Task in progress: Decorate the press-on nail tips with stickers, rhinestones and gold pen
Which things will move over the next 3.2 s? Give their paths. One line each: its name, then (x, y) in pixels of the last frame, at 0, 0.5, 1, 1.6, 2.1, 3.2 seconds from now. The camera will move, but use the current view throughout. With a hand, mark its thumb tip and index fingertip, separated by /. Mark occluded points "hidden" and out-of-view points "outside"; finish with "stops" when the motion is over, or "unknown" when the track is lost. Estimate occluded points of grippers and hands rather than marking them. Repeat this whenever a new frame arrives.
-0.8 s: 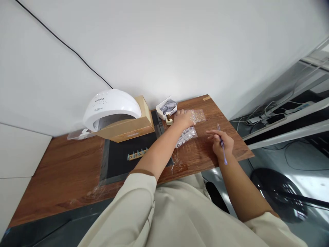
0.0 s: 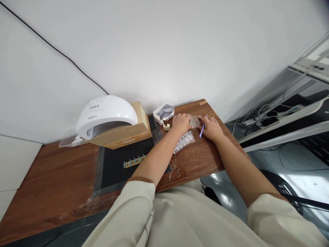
purple tweezers: (203, 128) (208, 128) (213, 127) (213, 127) (212, 127) (149, 176)
clear sticker sheet with white cartoon and pink decals: hidden hidden hidden hidden (192, 118) (130, 164)
yellowish multicolored sticker sheet: (195, 121) (201, 122) (202, 123) (202, 122) (203, 122) (199, 126)
left hand: (192, 127)/(191, 117) (197, 126)/(200, 120) (191, 130)/(189, 117) (188, 127)/(190, 115) (190, 122)/(196, 104) (127, 167)/(124, 167)
right hand: (199, 126)/(198, 120) (204, 126)/(205, 121) (210, 125)/(212, 119) (210, 125)/(212, 122) (210, 125)/(213, 123) (142, 180)/(142, 171)

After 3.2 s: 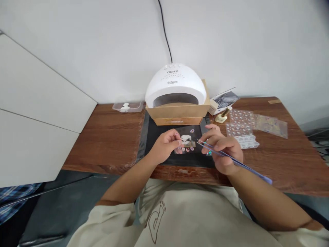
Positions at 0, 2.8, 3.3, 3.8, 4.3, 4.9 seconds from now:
purple tweezers: (234, 161) (225, 143) (224, 148) (216, 150) (215, 148) (215, 146)
clear sticker sheet with white cartoon and pink decals: (186, 141) (193, 133) (192, 135) (187, 136) stops
small pink sticker: hidden (187, 126) (186, 126) (182, 131) (186, 134) (187, 135)
right hand: (227, 162)/(213, 152) (214, 137)/(206, 135) (218, 144)/(209, 139) (207, 151)/(200, 145) (202, 152)/(196, 145) (204, 148)/(197, 145)

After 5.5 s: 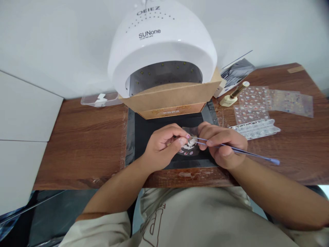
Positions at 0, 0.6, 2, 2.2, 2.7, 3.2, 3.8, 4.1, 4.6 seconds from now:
right hand: (224, 154)/(208, 150) (225, 153)/(208, 149) (228, 148)/(209, 148) (230, 146)/(208, 147) (232, 145)/(210, 148) (232, 147)/(209, 149) (235, 145)/(212, 150) (232, 147)/(210, 150) (236, 145)/(212, 151)

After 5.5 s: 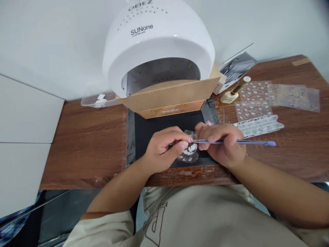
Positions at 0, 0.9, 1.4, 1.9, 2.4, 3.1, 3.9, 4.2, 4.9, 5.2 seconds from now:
gold strip holding teal nail tips: hidden hidden hidden hidden hidden (182, 146) (177, 143) (176, 143) (172, 147) (172, 145)
purple tweezers: (234, 142) (237, 142) (236, 140) (238, 142) (244, 139) (230, 132) (220, 133) (215, 138) (199, 146) (202, 146)
clear sticker sheet with white cartoon and pink decals: (189, 148) (189, 147) (188, 145) (188, 141) (184, 137) (141, 142) hidden hidden hidden (133, 136)
small pink sticker: (190, 140) (190, 140) (189, 138) (189, 138) (195, 136) (186, 135) (183, 141) (176, 145) (162, 146) (164, 144)
left hand: (188, 144)/(192, 146) (188, 143)/(192, 146) (188, 142)/(191, 145) (188, 141)/(191, 141) (182, 136)/(183, 131) (133, 140)/(123, 125) (166, 151)/(169, 136) (165, 149)/(169, 137) (162, 151)/(166, 139) (165, 151)/(166, 141)
right hand: (234, 139)/(210, 145) (236, 137)/(210, 145) (228, 134)/(209, 142) (226, 137)/(207, 145) (234, 132)/(220, 140) (211, 125)/(211, 133) (200, 129)/(199, 137) (206, 132)/(196, 142) (183, 142)/(187, 147) (186, 144)/(187, 149)

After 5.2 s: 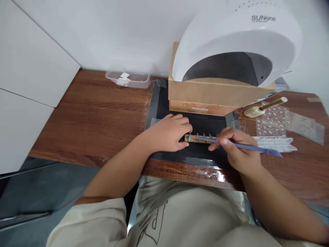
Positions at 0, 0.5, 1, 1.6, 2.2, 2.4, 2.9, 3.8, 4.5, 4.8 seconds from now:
purple tweezers: (238, 145) (233, 150) (232, 149) (231, 149) (237, 148) (243, 144) (259, 148) (236, 153) (234, 150) (237, 150)
small pink sticker: (191, 137) (191, 136) (191, 136) (190, 136) (194, 135) (198, 132) (210, 127) hidden hidden hidden
left hand: (186, 144)/(189, 135) (189, 143)/(188, 135) (189, 145)/(186, 134) (186, 141)/(183, 137) (186, 142)/(183, 136) (185, 143)/(183, 137) (182, 143)/(182, 137) (184, 138)/(181, 132) (182, 139)/(181, 132) (180, 136)/(183, 132)
right hand: (219, 141)/(216, 145) (214, 144)/(209, 148) (211, 144)/(207, 147) (211, 145)/(207, 146) (218, 142)/(212, 144) (227, 137)/(220, 141) (246, 140)/(238, 142) (237, 146)/(232, 143) (241, 148)/(231, 139) (263, 166)/(268, 157)

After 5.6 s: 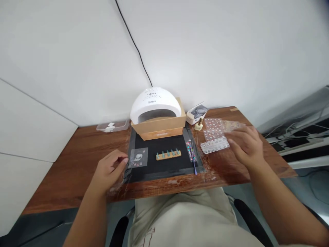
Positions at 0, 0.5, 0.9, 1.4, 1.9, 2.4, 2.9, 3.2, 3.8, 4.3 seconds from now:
small white wipe packet: hidden hidden hidden hidden hidden (204, 105) (202, 162) (189, 192) (183, 203) (182, 212)
left hand: (125, 160)/(125, 160) (118, 161)/(117, 160) (119, 160)/(119, 160) (120, 161)/(120, 162) (121, 162)/(121, 164) (121, 162)/(121, 164) (138, 179)/(144, 174) (187, 185)/(184, 191) (182, 191)/(172, 205) (183, 198)/(171, 207)
right hand: (227, 138)/(225, 133) (203, 110)/(202, 111) (203, 111)/(202, 112) (203, 111)/(203, 112) (203, 109)/(202, 111) (206, 107)/(204, 106) (210, 155)/(215, 156) (193, 185)/(199, 187) (186, 191)/(194, 199) (187, 199)/(196, 212)

